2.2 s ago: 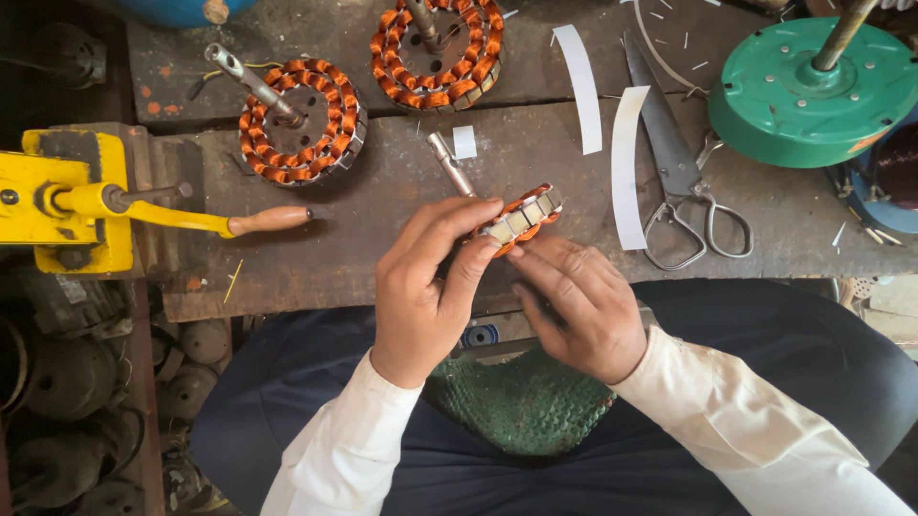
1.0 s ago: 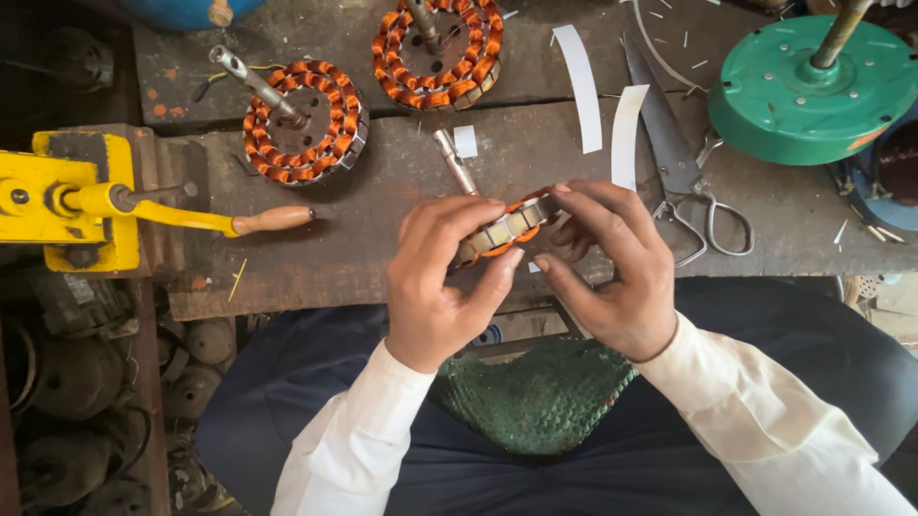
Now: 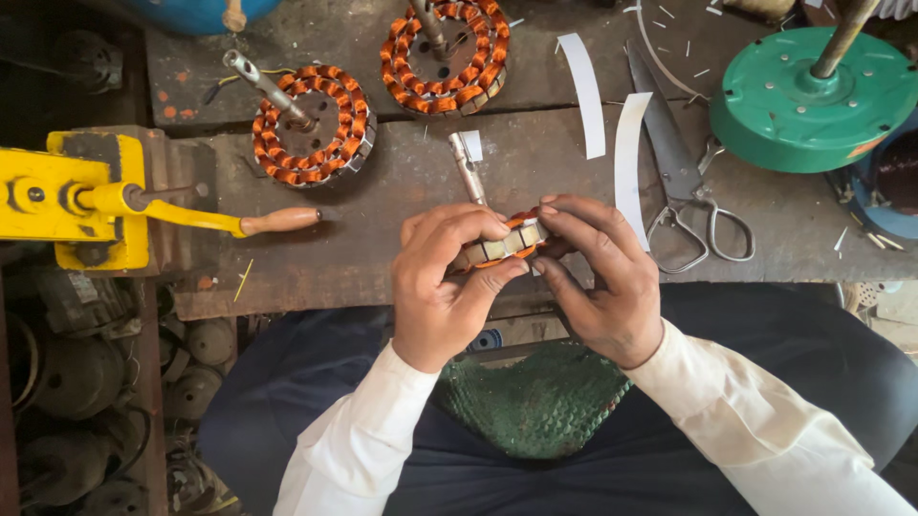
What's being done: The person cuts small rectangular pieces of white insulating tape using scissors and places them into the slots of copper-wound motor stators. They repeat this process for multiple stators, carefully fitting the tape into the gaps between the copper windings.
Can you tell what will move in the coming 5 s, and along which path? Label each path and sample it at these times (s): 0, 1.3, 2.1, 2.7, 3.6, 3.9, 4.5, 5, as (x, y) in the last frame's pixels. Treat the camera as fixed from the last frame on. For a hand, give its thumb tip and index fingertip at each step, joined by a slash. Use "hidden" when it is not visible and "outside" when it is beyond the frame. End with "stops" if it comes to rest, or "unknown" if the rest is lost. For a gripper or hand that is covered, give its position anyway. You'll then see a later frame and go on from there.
copper-wound motor stator with shaft: (501, 244) (522, 227) (522, 236) (519, 237) (511, 236) (516, 238) (500, 220) (484, 212)
left hand: (527, 262)/(498, 231) (540, 272)/(503, 209) (529, 261)/(506, 200) (523, 260)/(517, 213) (528, 257)/(516, 212) (531, 260)/(534, 210) (478, 207)/(483, 170) (453, 190)/(459, 159)
right hand: (542, 259)/(548, 212) (527, 291)/(560, 205) (560, 246)/(551, 203) (555, 257)/(536, 215) (548, 258)/(553, 242) (552, 256)/(560, 242) (603, 216)/(602, 178) (570, 266)/(564, 245)

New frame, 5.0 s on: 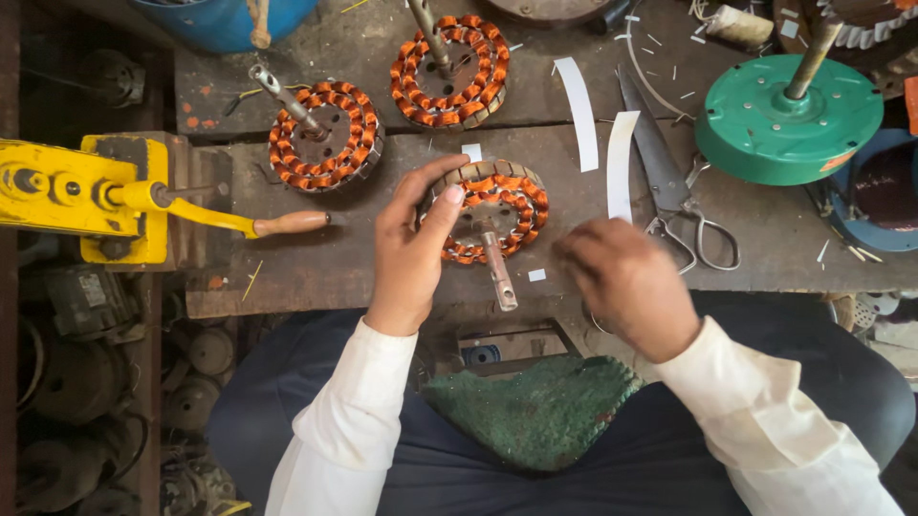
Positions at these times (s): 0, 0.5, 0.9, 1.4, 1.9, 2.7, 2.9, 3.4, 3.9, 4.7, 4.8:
copper-wound motor stator with shaft: (485, 212) (475, 208) (467, 204) (488, 220) (489, 218) (476, 241) stops
white insulating tape strip: (581, 112) (581, 112) (607, 123) (613, 110) (651, 101) (687, 231) (595, 159) (568, 138) outside (634, 95) (640, 95)
large metal scissors: (670, 193) (670, 193) (670, 193) (670, 193) (670, 193) (670, 193) (670, 193) (687, 211) (723, 276) (620, 291) (620, 293)
left hand: (456, 192)/(462, 164) (428, 177)/(438, 153) (415, 173)/(428, 150) (438, 182)/(452, 166) (446, 181)/(444, 166) (570, 261)/(568, 241) (516, 223)/(516, 201) (495, 195)/(488, 170) (494, 85)/(486, 52) (560, 127)/(561, 101) (561, 129)/(560, 100)
right hand: (566, 268)/(560, 248) (572, 168)/(603, 152) (598, 170)/(628, 163) (602, 182)/(628, 184) (627, 178)/(636, 165) (613, 269)/(604, 250) (663, 232)/(676, 205) (679, 252)/(709, 184) (740, 279)/(673, 245) (582, 340)/(574, 260) (582, 341)/(574, 259)

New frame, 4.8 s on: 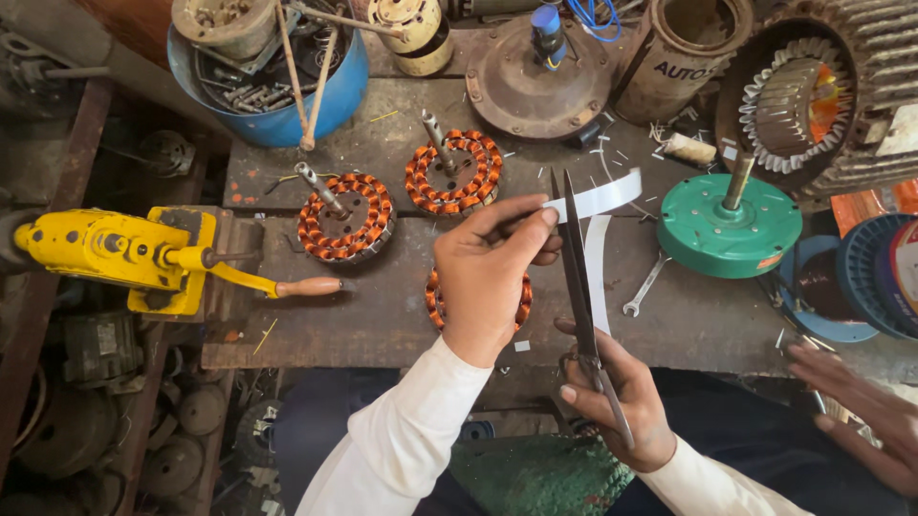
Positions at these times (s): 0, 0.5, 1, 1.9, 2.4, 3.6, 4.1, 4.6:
white insulating tape strip: (598, 199) (601, 200) (611, 194) (593, 203) (598, 203) (631, 233) (605, 204) (618, 185)
large metal scissors: (587, 337) (587, 343) (624, 345) (585, 346) (585, 345) (575, 356) (586, 386) (612, 359)
left hand: (545, 218)/(545, 198) (546, 220)/(545, 200) (548, 218)/(546, 199) (551, 222)/(549, 200) (550, 222)/(548, 200) (537, 227)/(530, 228) (547, 220)/(537, 203) (550, 221)/(547, 199)
right hand: (566, 397)/(559, 325) (567, 400)/(559, 329) (605, 397)/(592, 325) (563, 396)/(559, 326) (558, 394)/(557, 330) (555, 413)/(549, 347) (546, 460)/(563, 388) (566, 409)/(598, 346)

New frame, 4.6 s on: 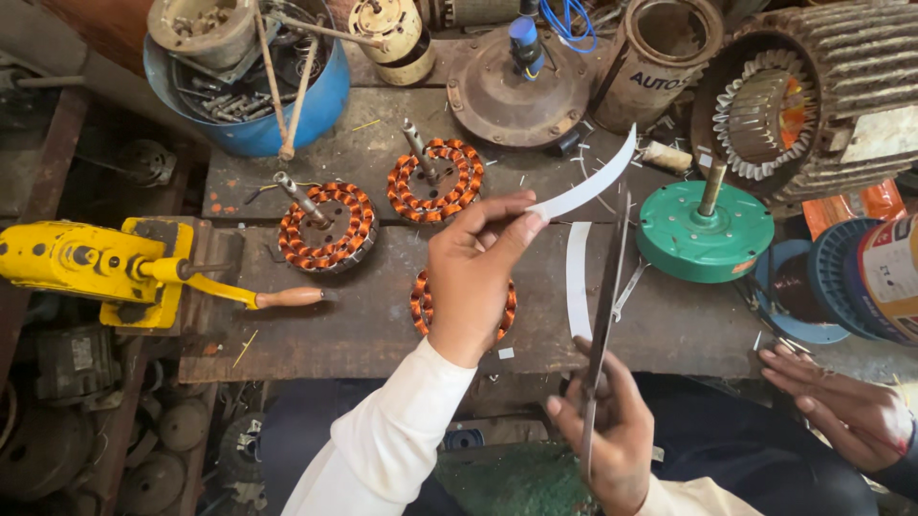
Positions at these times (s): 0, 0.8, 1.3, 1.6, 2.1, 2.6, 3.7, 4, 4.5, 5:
white insulating tape strip: (595, 185) (574, 214) (576, 212) (568, 212) (554, 237) stops
large metal scissors: (597, 358) (560, 347) (560, 351) (561, 354) (605, 299) (623, 275) (528, 220) stops
small cut piece of white tape: hidden hidden hidden hidden (557, 227) (559, 267) (537, 245) (535, 247) (518, 244) (526, 245)
left hand: (533, 223)/(530, 201) (534, 225)/(537, 209) (536, 226)/(538, 208) (540, 229)/(543, 210) (553, 238)/(553, 218) (554, 270)/(574, 253) (519, 254)/(524, 236) (518, 252)/(524, 238) (506, 246)/(505, 239) (510, 246)/(514, 235)
right hand: (553, 409)/(584, 346) (535, 403)/(539, 331) (535, 398)/(538, 330) (536, 398)/(540, 335) (576, 342)/(602, 292) (623, 321)/(645, 266) (544, 265)/(549, 248) (541, 258)/(544, 253) (526, 252)/(531, 237) (526, 263)/(537, 241)

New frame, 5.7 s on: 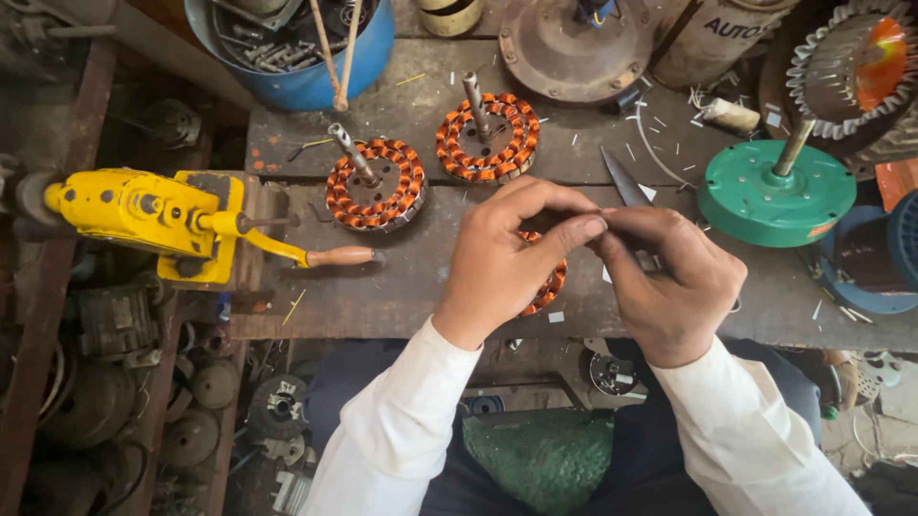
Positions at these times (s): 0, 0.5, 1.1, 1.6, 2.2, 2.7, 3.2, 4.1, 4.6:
copper-wound motor stator with shaft: (534, 272) (534, 272) (534, 272) (534, 272) (518, 262) (555, 264) (572, 267) (576, 272) (578, 274)
small cut piece of white tape: (601, 216) (605, 223) (599, 217) (605, 220) (600, 255) (624, 261) (596, 282) (598, 291) (599, 293)
left hand: (596, 227)/(591, 209) (596, 223)/(605, 207) (585, 211)/(585, 208) (587, 219)/(589, 209) (496, 227)/(479, 203) (548, 273)/(540, 231) (583, 297)/(582, 252) (586, 298)/(589, 254) (587, 302)/(591, 258)
right hand: (599, 225)/(613, 210) (611, 230)/(619, 224) (604, 227)/(608, 213) (598, 230)/(617, 214) (604, 257)/(608, 243) (633, 268)/(636, 256) (602, 292)/(609, 283) (603, 303)/(610, 293) (602, 297)/(616, 292)

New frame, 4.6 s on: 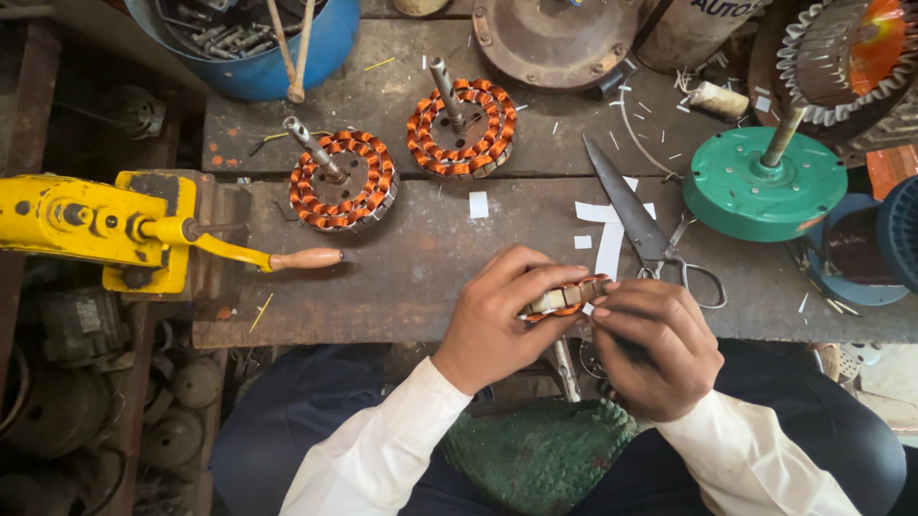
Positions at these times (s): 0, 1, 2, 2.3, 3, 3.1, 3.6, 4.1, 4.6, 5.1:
copper-wound motor stator with shaft: (562, 298) (577, 297) (568, 290) (550, 270) (556, 284) (554, 285) (555, 289) (556, 290) (550, 282) (562, 288)
small cut piece of white tape: (588, 308) (595, 306) (585, 303) (567, 267) (564, 294) (564, 294) (565, 299) (568, 299) (568, 285) (575, 291)
left hand: (576, 317)/(580, 271) (570, 325)/(582, 314) (576, 316)/(568, 302) (562, 290)/(544, 268) (562, 300)/(539, 293) (564, 300)/(539, 294) (565, 304)/(542, 300) (565, 314)/(545, 289) (559, 298)/(544, 274) (568, 308)/(550, 275)
right hand: (592, 312)/(606, 309) (598, 320)/(606, 311) (591, 312)/(601, 285) (580, 294)/(586, 260) (572, 301)/(587, 291) (573, 302)/(588, 292) (574, 301)/(592, 294) (573, 308)/(592, 288) (580, 299)/(571, 289) (581, 299)/(601, 262)

